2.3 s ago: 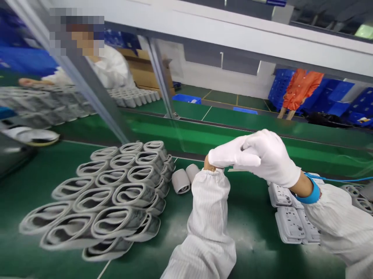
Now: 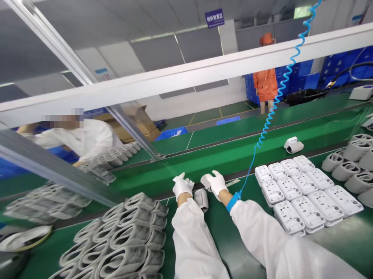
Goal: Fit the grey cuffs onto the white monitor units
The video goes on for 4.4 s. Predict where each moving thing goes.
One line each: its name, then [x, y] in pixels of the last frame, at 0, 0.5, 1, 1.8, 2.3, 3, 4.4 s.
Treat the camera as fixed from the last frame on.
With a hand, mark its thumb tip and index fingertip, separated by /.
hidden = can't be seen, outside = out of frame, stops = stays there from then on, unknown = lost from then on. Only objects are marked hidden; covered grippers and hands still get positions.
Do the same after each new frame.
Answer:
grey rolled cuff: [207, 181] [220, 161] [287, 132] [260, 144] [268, 138] [277, 128] [274, 135]
white monitor unit: hidden hidden [265, 148] [245, 148] [248, 148] stops
left hand: [182, 171]/[185, 173] [204, 144]/[202, 142] [263, 132]/[269, 134] [251, 139]/[248, 136] [252, 137]/[245, 131] [239, 132]/[262, 138] [241, 132]/[256, 137]
right hand: [205, 170]/[208, 169] [216, 156]/[223, 138] [293, 123]/[279, 116] [262, 140]/[256, 129] [261, 145]/[264, 126] [273, 140]/[271, 118] [272, 127]/[277, 118]

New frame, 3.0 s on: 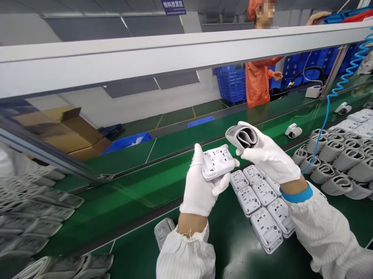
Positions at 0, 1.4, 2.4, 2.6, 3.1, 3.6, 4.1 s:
grey rolled cuff: [244, 137] [243, 145] [235, 159] [234, 161] [230, 163] [236, 165] [237, 168]
white monitor unit: [218, 162] [217, 164] [215, 168] [215, 168] [211, 174] [216, 174] [220, 176]
left hand: [199, 144]/[230, 148] [202, 144]/[224, 146] [207, 151]/[220, 155] [207, 150]/[220, 155] [208, 151]/[216, 176] [217, 150]/[223, 177] [222, 152]/[224, 173]
right hand: [240, 153]/[237, 124] [238, 136]/[245, 121] [229, 179]/[222, 136] [228, 178]/[220, 138] [224, 181]/[217, 138] [231, 178]/[220, 137] [233, 176]/[220, 142]

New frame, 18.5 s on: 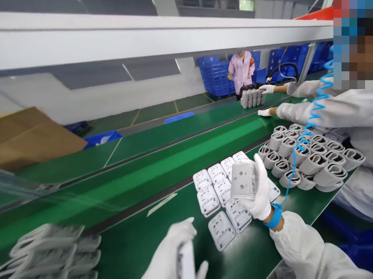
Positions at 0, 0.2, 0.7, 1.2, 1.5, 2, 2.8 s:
grey rolled cuff: [243, 181] [232, 198] [172, 238] [166, 238] [176, 241] [169, 244] [170, 249]
white monitor unit: [186, 260] [173, 244] [147, 254] [146, 252] [142, 256] [136, 255] [132, 258]
left hand: [199, 254]/[198, 234] [183, 253]/[171, 244] [147, 254]/[166, 237] [139, 273]/[157, 220] [152, 273]/[153, 225] [119, 261]/[133, 233] [135, 269]/[133, 235]
right hand: [234, 190]/[256, 152] [221, 211]/[237, 167] [171, 247]/[168, 230] [159, 254]/[176, 210] [161, 260]/[176, 222] [157, 265]/[172, 224] [158, 266]/[172, 226]

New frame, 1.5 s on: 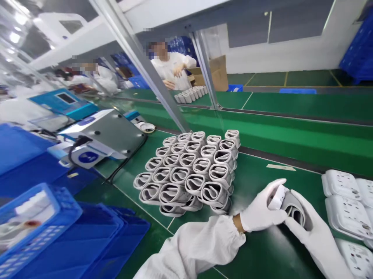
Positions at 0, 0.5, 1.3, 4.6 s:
grey rolled cuff: [295, 211] [292, 208] [293, 213] [284, 229]
white monitor unit: [278, 198] [274, 192] [282, 196] [287, 205]
left hand: [295, 225]/[287, 182] [272, 188]/[268, 172] [284, 207]/[282, 179] [283, 215]/[281, 211]

